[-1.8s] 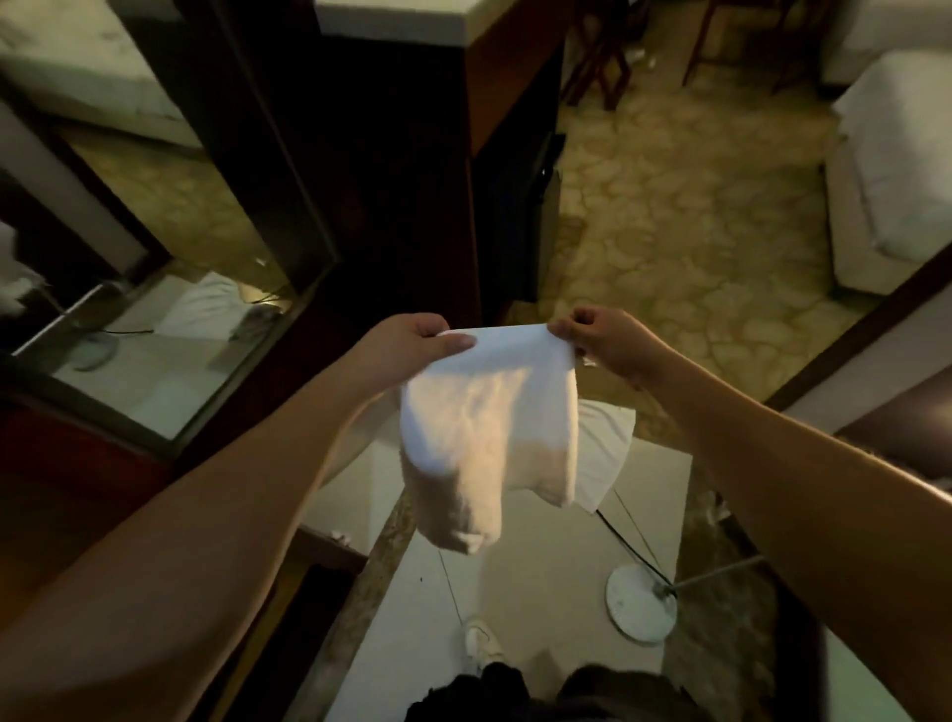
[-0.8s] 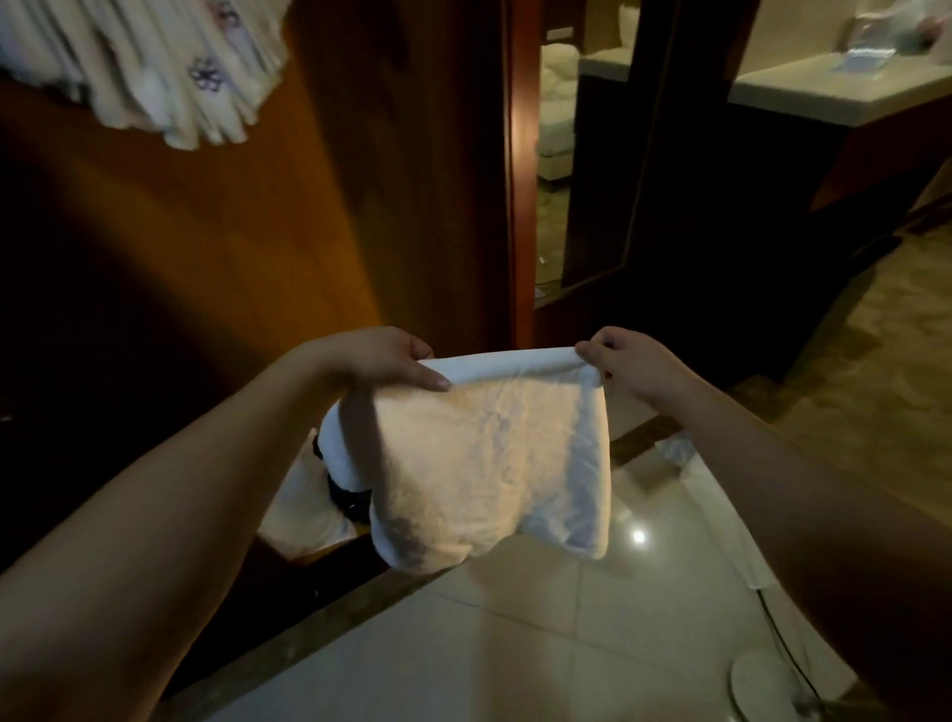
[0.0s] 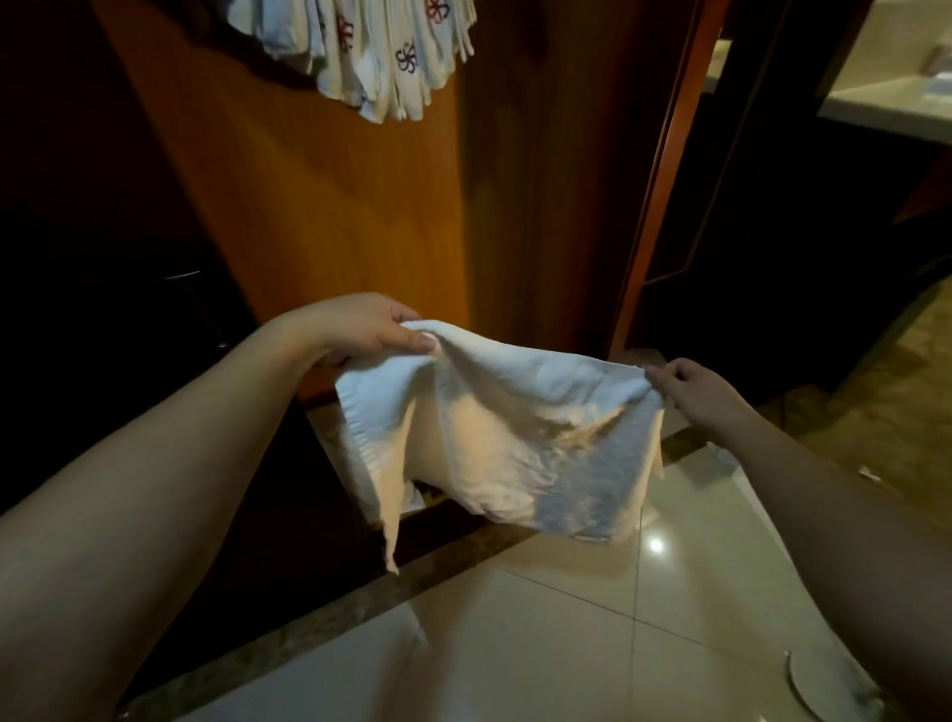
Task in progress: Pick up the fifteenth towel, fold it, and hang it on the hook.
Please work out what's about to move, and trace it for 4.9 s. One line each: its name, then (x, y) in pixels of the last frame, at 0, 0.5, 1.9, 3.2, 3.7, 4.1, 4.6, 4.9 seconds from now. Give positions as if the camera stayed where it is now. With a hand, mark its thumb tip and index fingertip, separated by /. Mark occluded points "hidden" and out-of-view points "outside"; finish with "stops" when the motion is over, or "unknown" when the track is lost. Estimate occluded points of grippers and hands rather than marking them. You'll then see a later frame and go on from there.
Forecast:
white towel with flower emblem: (506, 432) (506, 466) (572, 453) (523, 485) (555, 479) (558, 501) (538, 516) (531, 511)
left hand: (436, 347)/(433, 352) (534, 341)/(528, 348) (416, 420)/(404, 417) (501, 363)/(516, 368) (536, 358)/(554, 368) (528, 342)/(557, 363) (540, 360)/(548, 392) (533, 356)/(567, 399)
right hand: (646, 366)/(657, 391) (498, 368)/(500, 354) (667, 309)/(656, 317) (567, 371)/(551, 361) (598, 366)/(575, 341) (537, 416)/(563, 334) (545, 420)/(553, 365) (552, 406)/(544, 360)

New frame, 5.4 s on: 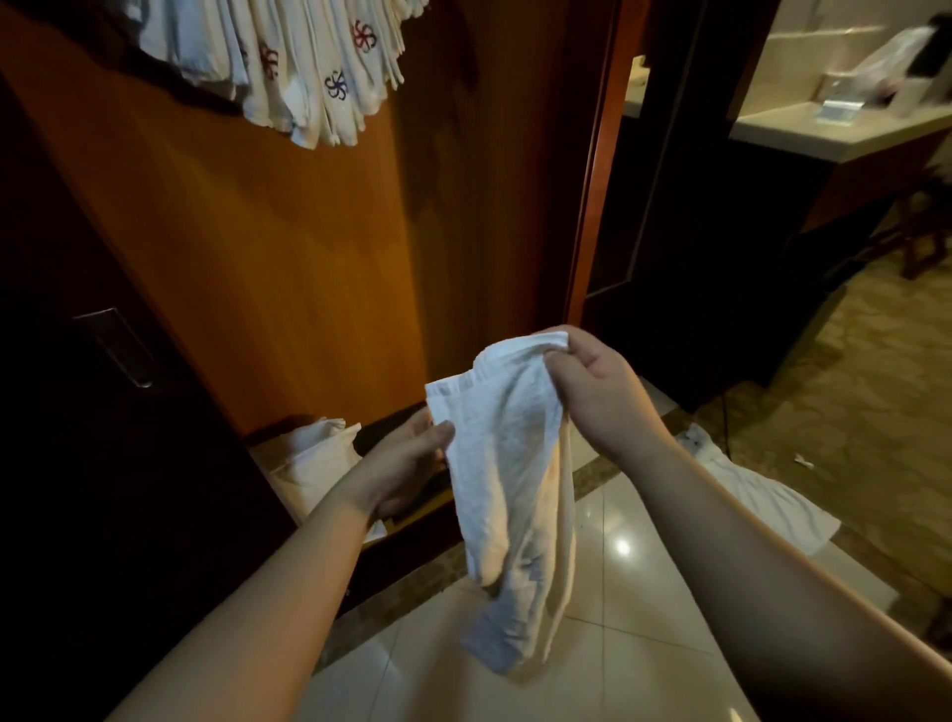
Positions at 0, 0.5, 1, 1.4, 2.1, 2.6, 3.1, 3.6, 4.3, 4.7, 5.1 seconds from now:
white towel with flower emblem: (513, 484) (535, 471) (507, 442) (519, 434) (484, 450) (481, 453) (475, 431) (470, 425) (467, 454) (473, 480) (479, 488)
left hand: (473, 422)/(466, 406) (456, 367)/(427, 369) (428, 334)/(417, 313) (414, 257)/(421, 266) (417, 272)/(431, 290) (421, 319)/(430, 336) (405, 221)/(409, 239) (398, 242)/(406, 260) (399, 309)/(405, 324) (409, 342)/(412, 349) (452, 343)/(465, 327)
right hand: (543, 355)/(513, 346) (624, 330)/(597, 327) (633, 289)/(609, 301) (635, 228)/(624, 248) (576, 319)/(543, 311) (567, 325)/(544, 334) (532, 417)/(510, 424) (532, 318)/(509, 323) (531, 339)/(515, 338) (528, 347)/(503, 358) (485, 362)/(455, 369)

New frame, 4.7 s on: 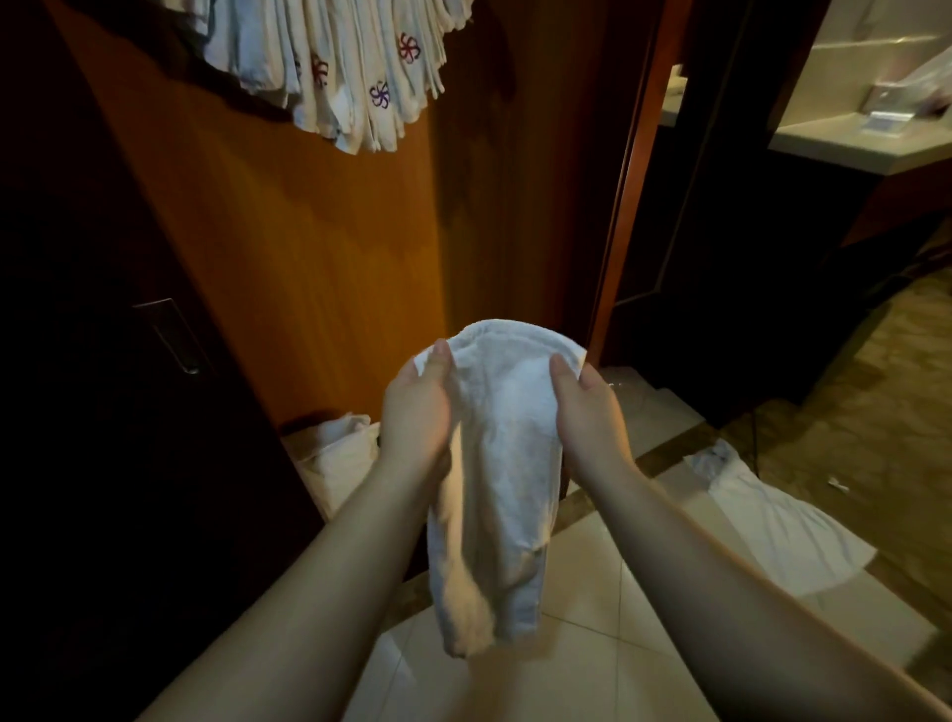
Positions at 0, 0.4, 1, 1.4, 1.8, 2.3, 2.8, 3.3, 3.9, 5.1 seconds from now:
white towel with flower emblem: (498, 476) (506, 482) (493, 484) (511, 438) (548, 406) (521, 388) (535, 386) (527, 411) (562, 268) (536, 213)
left hand: (443, 340)/(444, 347) (486, 342)/(497, 327) (527, 321)/(558, 367) (490, 301)/(455, 291) (537, 283)/(542, 294) (505, 179)/(505, 199) (502, 150)/(504, 157) (472, 172)/(476, 186) (507, 380)/(512, 361) (444, 337)/(446, 345)
right hand: (557, 349)/(532, 360) (516, 362)/(486, 367) (495, 388)/(509, 334) (513, 286)/(506, 261) (619, 175)/(562, 198) (523, 399)/(517, 374) (542, 409)/(531, 393) (551, 393)/(516, 398) (616, 162)/(570, 191) (594, 96)/(551, 136)

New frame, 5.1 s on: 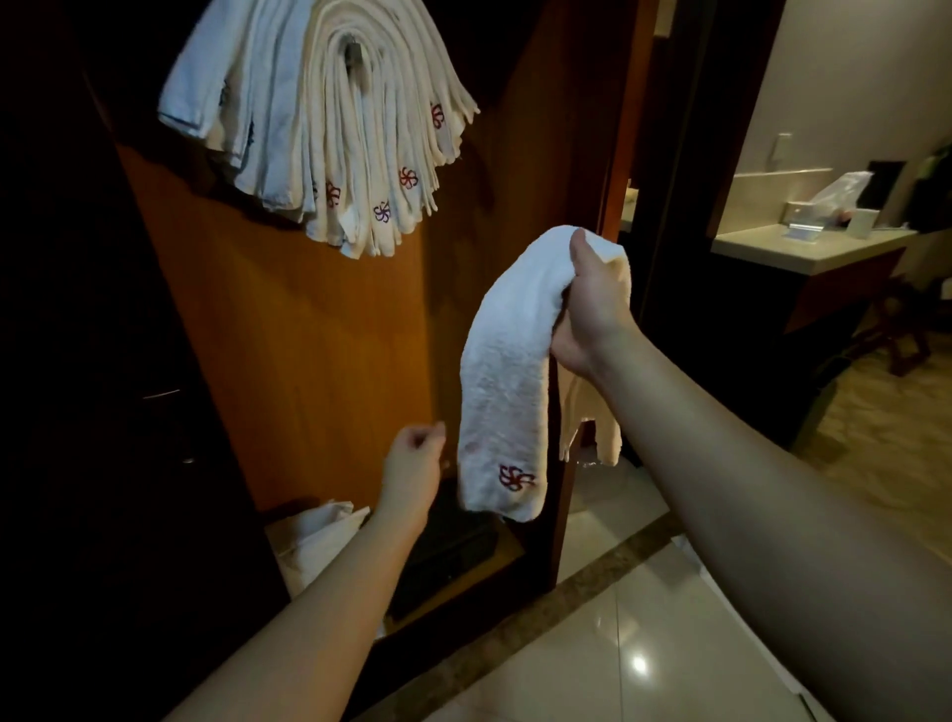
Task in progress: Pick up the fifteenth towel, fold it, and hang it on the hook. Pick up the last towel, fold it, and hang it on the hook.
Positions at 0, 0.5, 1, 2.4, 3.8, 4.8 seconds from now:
white towel with flower emblem: (528, 320) (487, 227) (433, 105) outside outside hidden

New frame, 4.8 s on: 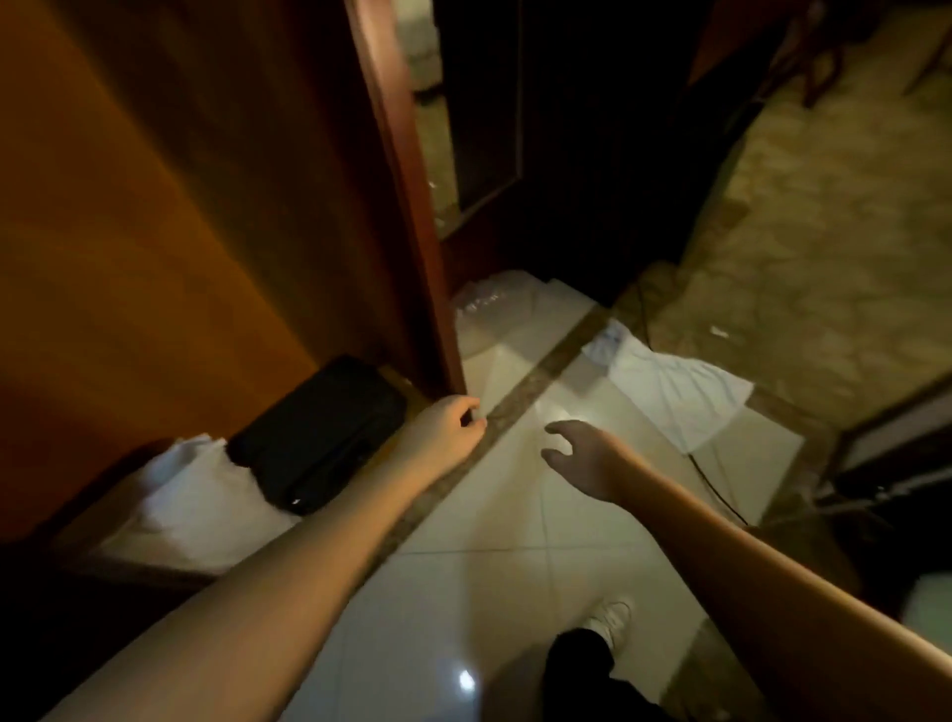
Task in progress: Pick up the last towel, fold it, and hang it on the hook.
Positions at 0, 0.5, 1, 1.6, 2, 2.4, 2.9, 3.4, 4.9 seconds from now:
white towel: (672, 387) (672, 387) (672, 387) (676, 382) (674, 386) (688, 362) (754, 302) (771, 254) (613, 257)
left hand: (484, 415)/(480, 400) (640, 402)/(632, 400) (665, 362)/(660, 362) (664, 409)/(652, 398) (656, 402)/(649, 402) (690, 366)/(686, 369) (752, 276)/(773, 280) (772, 232)/(765, 234) (569, 139)/(521, 129)
right hand: (541, 452)/(545, 428) (694, 437)/(701, 439) (717, 423)/(726, 434) (695, 419)/(708, 441) (701, 415)/(704, 437) (715, 375)/(722, 387) (750, 273)/(754, 286) (777, 214)/(773, 226) (719, 44)/(757, 52)

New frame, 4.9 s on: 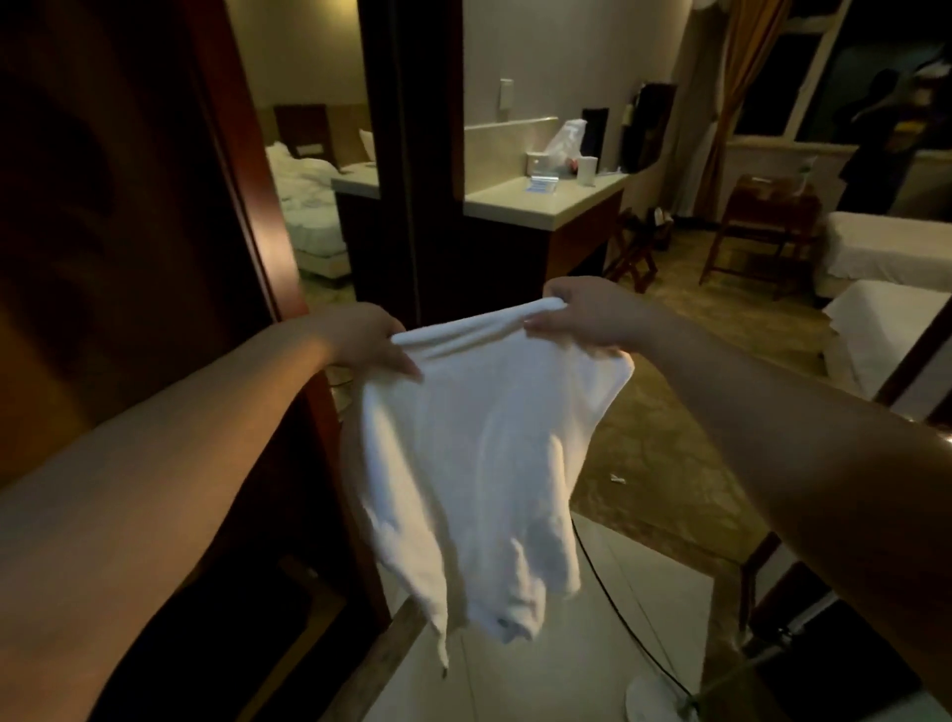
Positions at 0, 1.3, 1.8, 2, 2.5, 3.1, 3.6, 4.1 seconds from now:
white towel: (483, 454) outside outside outside outside outside outside outside
left hand: (428, 375)/(389, 367) outside outside outside outside outside outside outside
right hand: (522, 319)/(548, 324) (332, 536)/(331, 475) outside outside outside (202, 706)/(228, 628) outside outside

